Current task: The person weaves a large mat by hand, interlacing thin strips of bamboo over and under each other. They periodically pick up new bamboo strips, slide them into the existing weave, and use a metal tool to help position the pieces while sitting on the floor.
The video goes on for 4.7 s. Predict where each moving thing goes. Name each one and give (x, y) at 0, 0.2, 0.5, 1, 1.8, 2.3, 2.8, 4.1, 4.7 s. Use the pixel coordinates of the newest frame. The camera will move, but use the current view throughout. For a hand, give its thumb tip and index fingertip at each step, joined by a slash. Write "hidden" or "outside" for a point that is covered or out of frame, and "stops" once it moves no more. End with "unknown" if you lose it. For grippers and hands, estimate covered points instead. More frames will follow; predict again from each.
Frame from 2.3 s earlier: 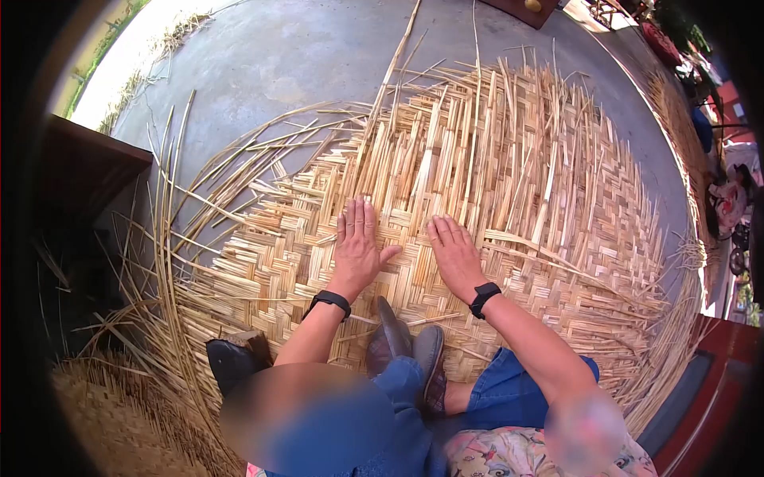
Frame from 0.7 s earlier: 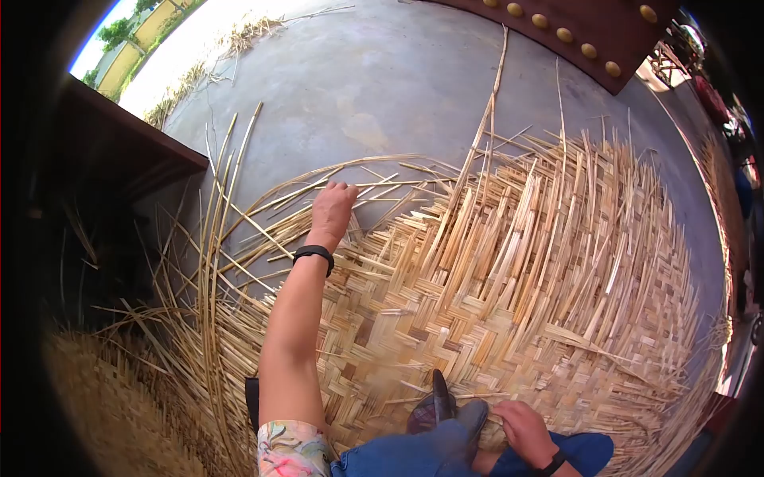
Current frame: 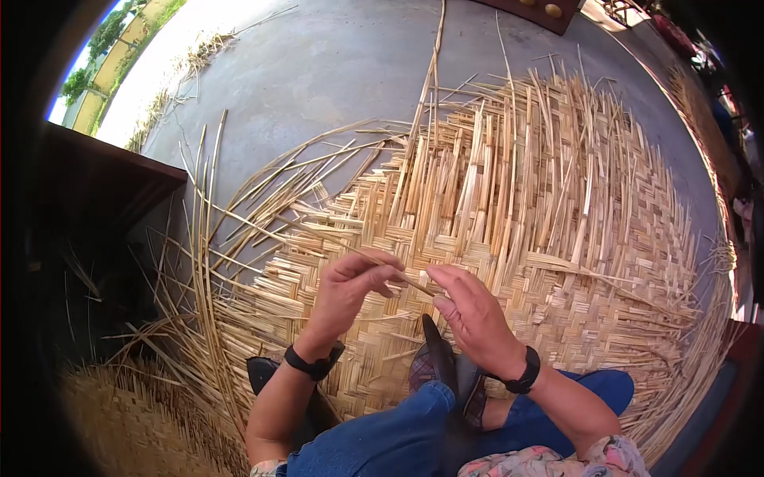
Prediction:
thin bamboo strip: (380, 265) (388, 286) (398, 253) (439, 220) (418, 210) (450, 190) (438, 191) (435, 197) (438, 184)
left hand: (388, 268)/(395, 258) (405, 292)/(404, 284) (360, 232)/(363, 230) (382, 216)/(379, 212) (357, 232)/(353, 226) (402, 254)/(403, 248) (400, 243)/(394, 238) (419, 281)/(404, 244) (393, 263)/(398, 245)
right hand: (440, 301)/(434, 279) (439, 322)/(436, 324) (452, 301)/(449, 302) (439, 237)/(437, 241) (412, 252)/(415, 245) (451, 214)/(444, 206) (430, 224)/(421, 219) (438, 223)/(437, 207) (409, 230)/(407, 225)

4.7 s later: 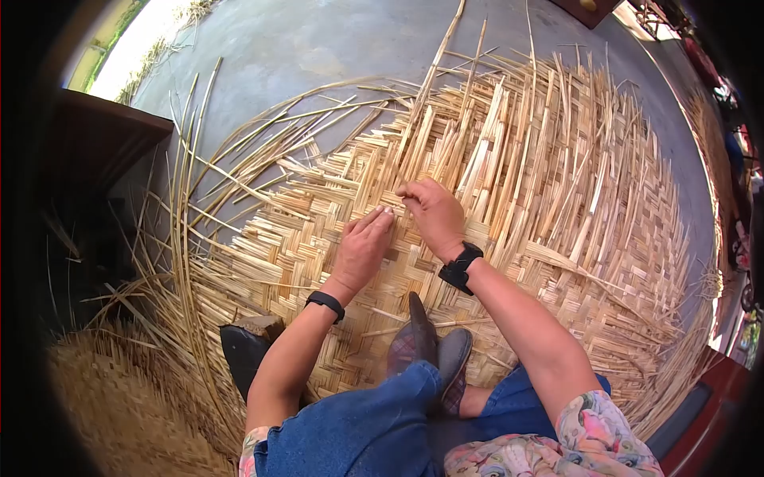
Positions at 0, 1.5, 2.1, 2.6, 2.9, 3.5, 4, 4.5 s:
short bamboo strip: (454, 323) (454, 323) (479, 311) (454, 296) (439, 280) (528, 195) (528, 181) (511, 169)
left hand: (384, 235)/(391, 216) (422, 252)/(404, 201) (501, 327)/(507, 316) (456, 303)/(458, 292) (459, 316)/(459, 306) (415, 312)/(419, 304) (409, 307)/(412, 299) (406, 305)/(409, 299)
right hand: (406, 201)/(404, 195) (462, 305)/(454, 296) (532, 345)/(530, 339) (472, 331)/(468, 331) (462, 334)/(460, 332) (479, 220)/(479, 215) (482, 214)/(480, 213) (474, 218)/(474, 215)

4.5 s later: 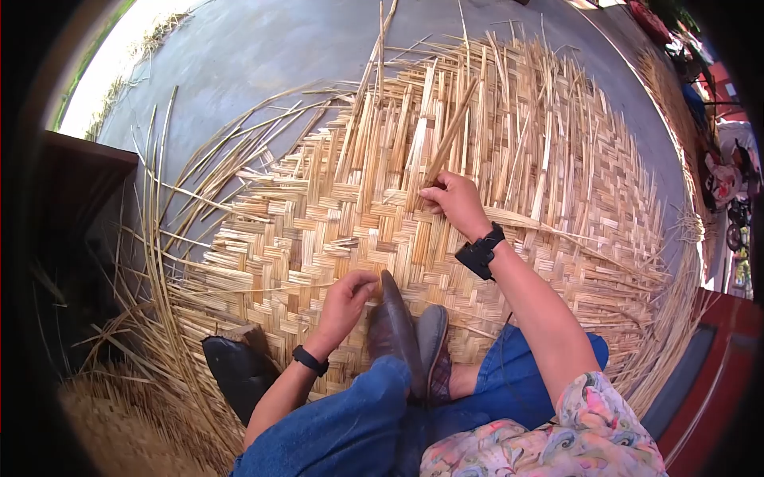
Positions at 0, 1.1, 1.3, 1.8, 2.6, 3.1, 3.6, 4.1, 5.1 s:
long pale bamboo strips: (549, 230) (549, 230) (549, 230) (549, 230) (430, 120) (434, 138) (489, 107) (531, 115) (598, 250)
left hand: (372, 286)/(375, 279) (365, 256)/(361, 235) (395, 232)/(372, 183) (353, 278)/(363, 232) (494, 182)/(497, 192) (497, 179)/(500, 188) (522, 185)/(517, 196) (477, 211)/(451, 179) (440, 222)/(408, 185)
right hand: (424, 190)/(424, 188) (439, 202)/(449, 181) (438, 243)/(430, 215) (562, 275)/(549, 269) (535, 205)/(533, 199) (526, 201)/(527, 201) (538, 211)/(522, 199) (558, 204)/(563, 178) (558, 231)/(557, 224)

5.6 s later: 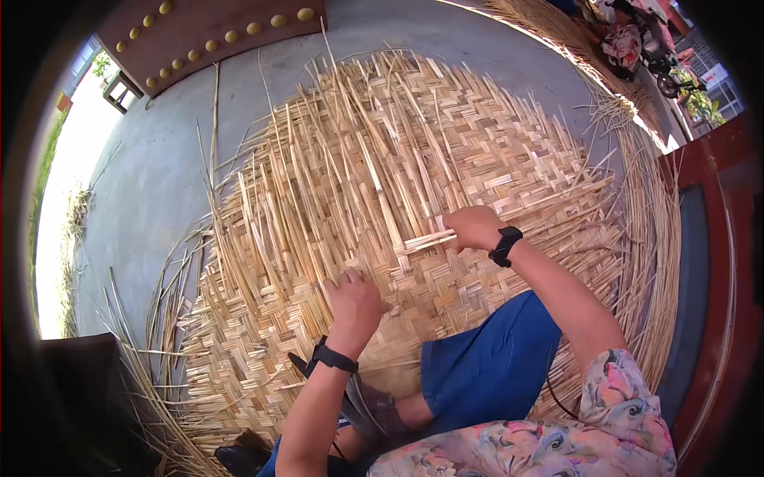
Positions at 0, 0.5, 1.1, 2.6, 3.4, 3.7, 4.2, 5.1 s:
long pale bamboo strips: (489, 227) (348, 175) hidden (422, 165) (381, 153) (369, 155) (491, 202) (550, 215)
left hand: (394, 304)/(365, 259) (396, 221)/(394, 240) (377, 220)/(376, 214) (463, 232)/(456, 225) (445, 213)/(446, 216) (445, 213)/(446, 215) (442, 210)/(444, 215) (474, 230)/(474, 217)
right hand: (458, 248)/(456, 233) (404, 213)/(413, 203) (441, 241)/(450, 211) (454, 208)/(453, 205) (449, 211)/(450, 215) (451, 207)/(450, 211) (470, 234)/(467, 214) (484, 203)/(486, 203)

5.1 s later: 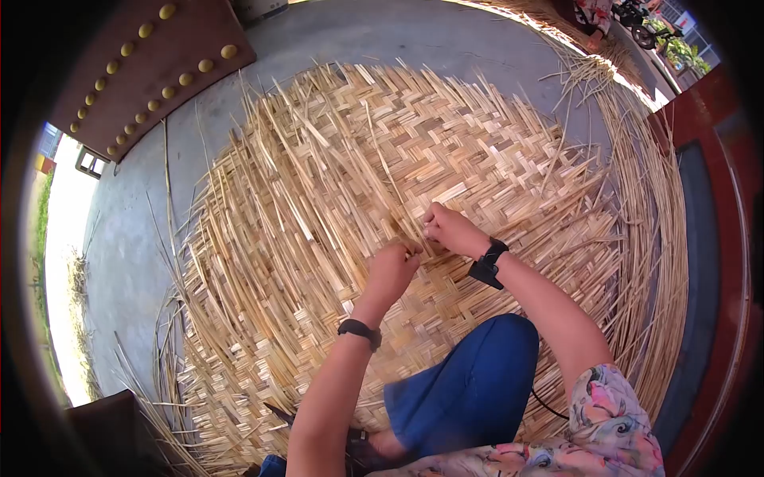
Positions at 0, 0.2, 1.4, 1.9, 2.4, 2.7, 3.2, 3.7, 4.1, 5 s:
long pale bamboo strips: (513, 227) (534, 238) (519, 226) hidden hidden hidden hidden hidden hidden hidden
narrow tan bamboo strip: hidden hidden hidden hidden hidden hidden hidden hidden (161, 322) (216, 433)
left hand: (417, 265)/(417, 250) (427, 265)/(427, 248) (299, 349)/(303, 340) (217, 401)/(217, 400) (245, 424)/(241, 421) (183, 393)/(186, 391) (170, 384)/(170, 382) (172, 384)/(173, 385) (165, 331)/(160, 323) (229, 436)/(224, 429)
right hand: (430, 227)/(433, 226) (420, 232)/(426, 226) (449, 248)/(453, 243) (443, 252)/(437, 243) (347, 377)/(335, 371) outside outside outside outside (295, 457)/(290, 449)

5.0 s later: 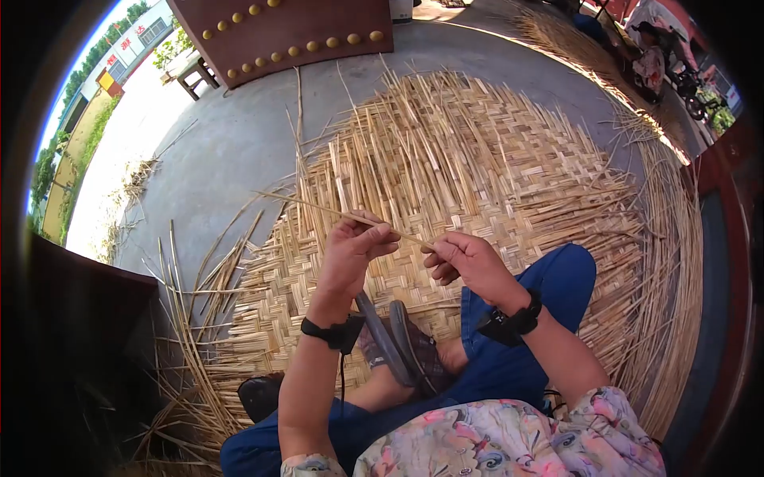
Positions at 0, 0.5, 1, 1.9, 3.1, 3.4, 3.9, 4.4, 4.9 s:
narrow tan bamboo strip: (364, 221) (443, 289) (441, 297) (511, 229) (501, 176) hidden hidden hidden hidden
left hand: (378, 225)/(374, 221) (424, 272)/(422, 267) (424, 280)/(419, 276) (495, 221)/(498, 217) (482, 200)/(477, 199) (500, 200)/(493, 191) (506, 178)/(508, 186) (492, 203)/(479, 189) (506, 227)/(486, 201)
right hand: (440, 250)/(431, 251) (448, 288)/(445, 292) (441, 294)/(438, 296) (520, 240)/(515, 228) (514, 192)/(514, 192) (548, 194)/(544, 188) (515, 175)/(514, 172) (534, 184)/(536, 181) (533, 199)/(535, 197)

